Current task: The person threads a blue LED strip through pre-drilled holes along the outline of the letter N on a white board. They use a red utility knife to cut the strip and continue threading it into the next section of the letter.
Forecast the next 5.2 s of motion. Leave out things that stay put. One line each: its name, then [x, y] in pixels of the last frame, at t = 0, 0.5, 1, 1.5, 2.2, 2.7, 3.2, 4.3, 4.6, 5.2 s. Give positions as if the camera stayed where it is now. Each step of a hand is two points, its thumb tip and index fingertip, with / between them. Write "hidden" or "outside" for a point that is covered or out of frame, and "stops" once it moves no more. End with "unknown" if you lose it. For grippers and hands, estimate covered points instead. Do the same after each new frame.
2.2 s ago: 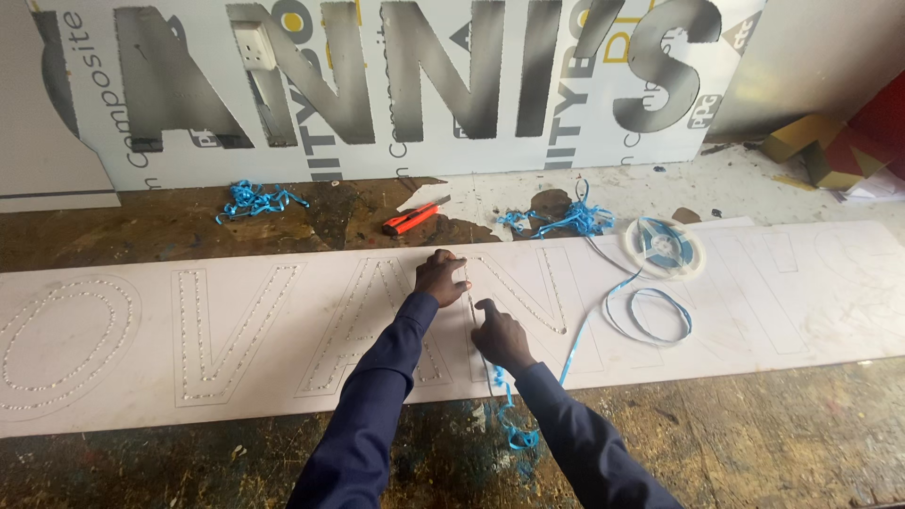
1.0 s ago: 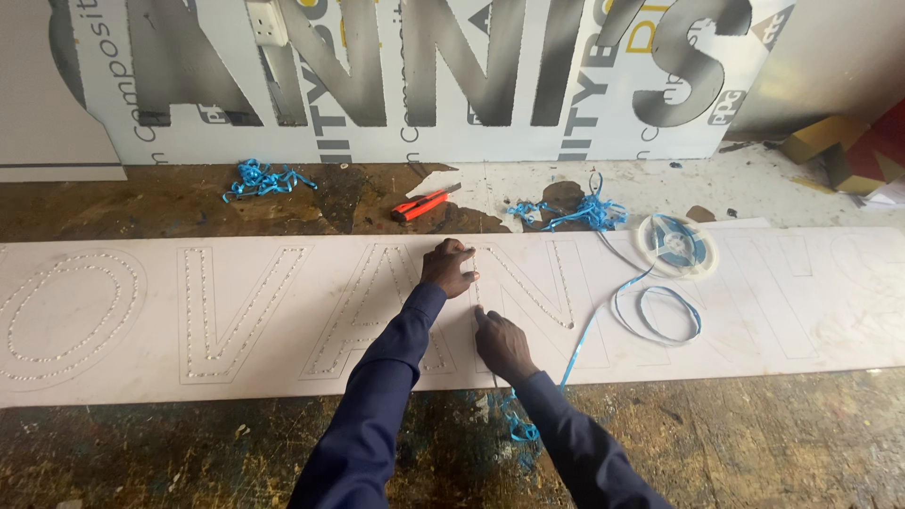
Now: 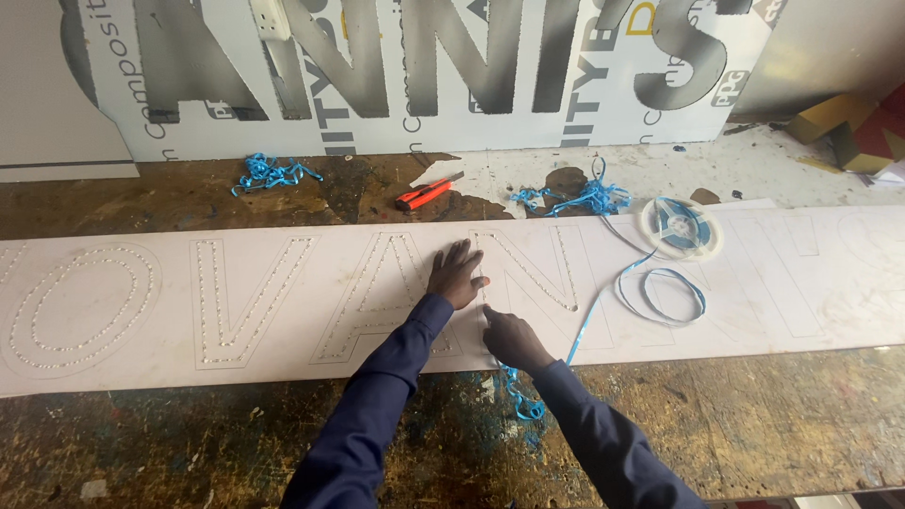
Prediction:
blue-backed LED strip: [591, 311] [587, 318] [583, 323] [583, 319] [582, 321] [584, 316] [586, 314] [577, 324] [576, 328] [575, 331]
left hand: [486, 277]/[482, 252] [477, 264]/[482, 253] [483, 270]/[482, 251] [490, 285]/[481, 252] [490, 301]/[481, 272] [492, 325]/[481, 276] [487, 327]/[481, 276] [490, 331]/[483, 279] [489, 330]/[488, 285] [489, 337]/[501, 309]
right hand: [488, 332]/[484, 308] [493, 329]/[487, 312] [490, 339]/[485, 321] [488, 343]/[480, 322] [482, 354]/[478, 325] [487, 365]/[481, 335] [488, 367]/[479, 334] [489, 381]/[484, 344] [488, 377]/[488, 331] [492, 399]/[489, 345]

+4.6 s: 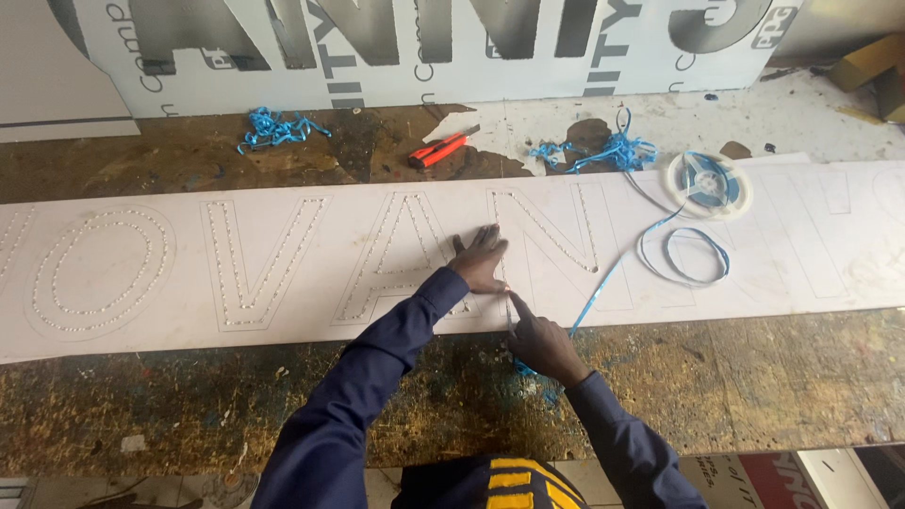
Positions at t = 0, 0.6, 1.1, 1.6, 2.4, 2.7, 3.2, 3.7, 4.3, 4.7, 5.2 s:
left hand: [507, 292]/[507, 246] [508, 299]/[520, 271] [508, 297]/[518, 270] [505, 305]/[510, 302] stops
right hand: [509, 339]/[509, 293] [512, 359]/[509, 308] [500, 330]/[505, 307] [513, 324]/[513, 317] [529, 307]/[521, 297] [527, 311]/[514, 302] [533, 337]/[536, 342] [517, 312]/[515, 311] [521, 307]/[515, 308] [519, 306]/[516, 301] [516, 313]/[509, 308]

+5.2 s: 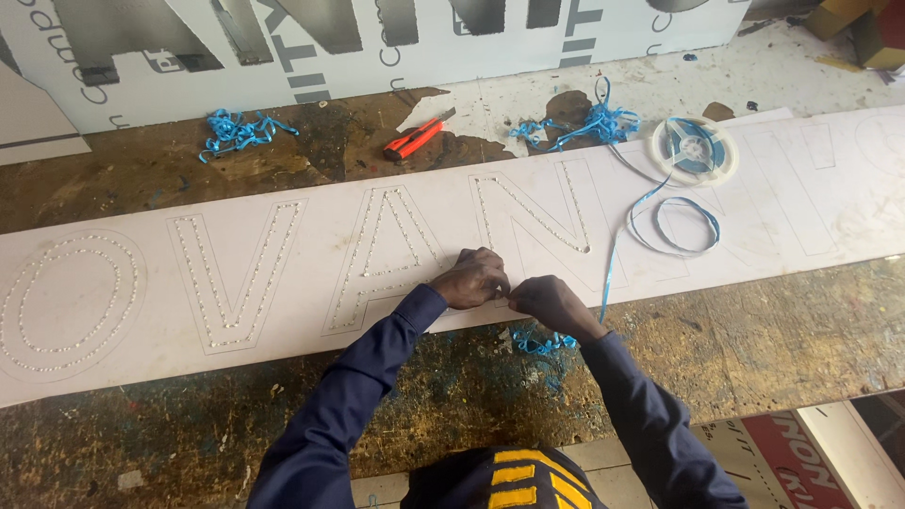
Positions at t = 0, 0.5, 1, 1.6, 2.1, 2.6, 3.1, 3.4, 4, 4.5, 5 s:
blue-backed LED strip: [609, 264] [608, 266] [608, 266] [609, 269] [609, 270] [612, 268] [609, 265] [607, 264] [611, 264] [592, 271] [632, 251]
curled blue backing tape: [543, 342] [543, 342] [543, 342] [543, 342] [543, 342] [543, 342] [543, 342] [543, 342] [543, 342] [649, 291] [635, 268]
right hand: [513, 303]/[505, 298] [510, 296]/[510, 295] [512, 303]/[504, 299] [511, 292]/[513, 295] [509, 294]/[513, 295] [509, 292]/[516, 283] [516, 285]/[516, 283] [517, 285]/[517, 280] [529, 286]/[530, 283] [629, 243]/[631, 228] [541, 298]/[541, 295]

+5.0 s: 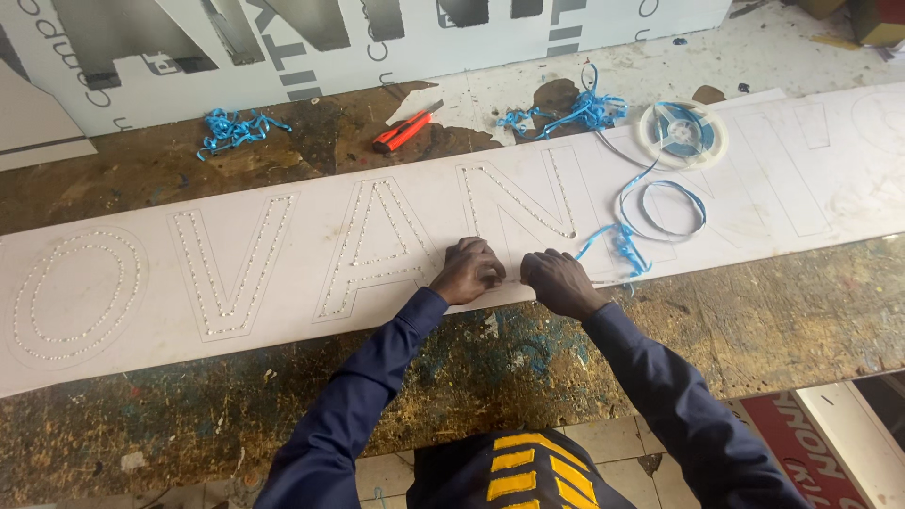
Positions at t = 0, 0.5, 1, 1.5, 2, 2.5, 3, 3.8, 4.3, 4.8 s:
blue-backed LED strip: [619, 233] [618, 231] [620, 229] [619, 224] [618, 223] [618, 222] [615, 222] [616, 220] [614, 214] [614, 211]
right hand: [530, 283]/[530, 280] [525, 276]/[523, 275] [530, 269]/[520, 266] [512, 259]/[512, 260] [509, 259]/[509, 258] [503, 260]/[510, 259] [503, 261]/[507, 258] [503, 255]/[509, 256] [494, 245]/[500, 240] [498, 240]/[502, 239]

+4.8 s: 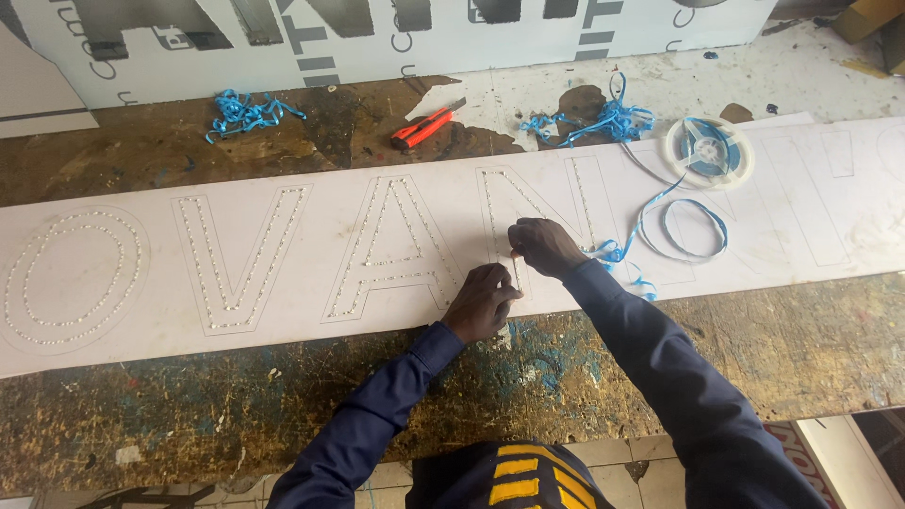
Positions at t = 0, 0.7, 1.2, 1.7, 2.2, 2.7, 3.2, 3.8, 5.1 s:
blue-backed LED strip: [636, 229] [637, 224] [643, 210] [541, 179] [546, 202] [546, 203] [553, 200] [549, 204] [547, 182]
curled blue backing tape: [611, 254] [611, 254] [611, 254] [566, 132] [543, 161] stops
left hand: [505, 303]/[515, 302] [517, 281]/[518, 277] [517, 252]/[514, 244] [522, 256]/[518, 240] [517, 233]/[516, 231] [512, 208]/[512, 202] [512, 193]/[510, 192] [508, 198]/[506, 195] [511, 195]/[511, 174]
right hand: [513, 249]/[518, 248] [511, 248]/[513, 244] [519, 212]/[520, 215] [590, 40]/[580, 38] [521, 260]/[512, 252] [503, 282]/[513, 254] [510, 282]/[518, 245] [501, 272]/[512, 237] [525, 189]/[500, 156]

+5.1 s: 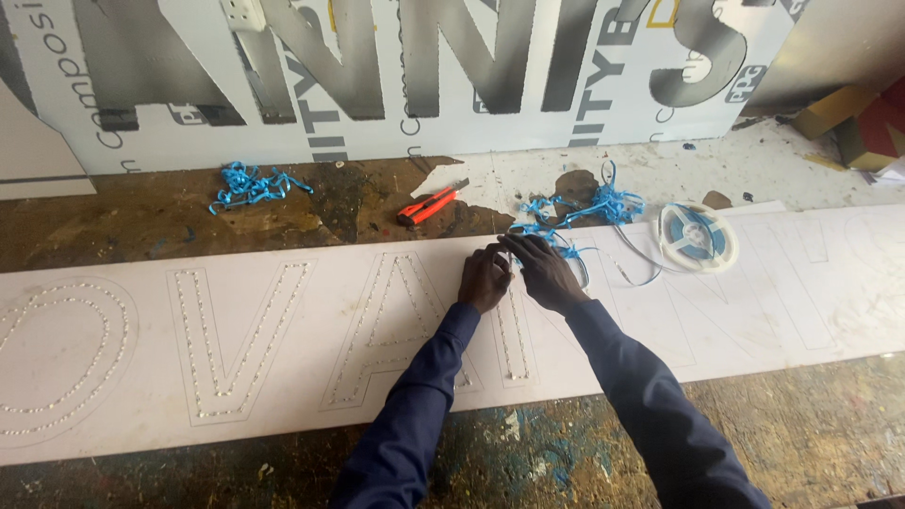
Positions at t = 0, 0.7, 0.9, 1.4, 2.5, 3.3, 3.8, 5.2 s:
blue-backed LED strip: [544, 262] [552, 270] [558, 274] [550, 260] [590, 273] [588, 275] [588, 276] [580, 274]
curled blue backing tape: [544, 238] [562, 241] [587, 246] [595, 247] stops
left hand: [508, 272]/[509, 252] [509, 275]/[508, 258] [509, 272]/[509, 255] [510, 273]/[506, 252] [508, 264]/[508, 262] [500, 275]/[505, 272] [503, 275]/[509, 273] [500, 278]/[505, 280]
right hand: [523, 268]/[500, 237] [645, 190]/[637, 174] [627, 235]/[629, 208] [534, 296]/[531, 282] [527, 269]/[519, 266] [525, 284]/[512, 282] [525, 290]/[510, 285] [542, 310]/[534, 305]

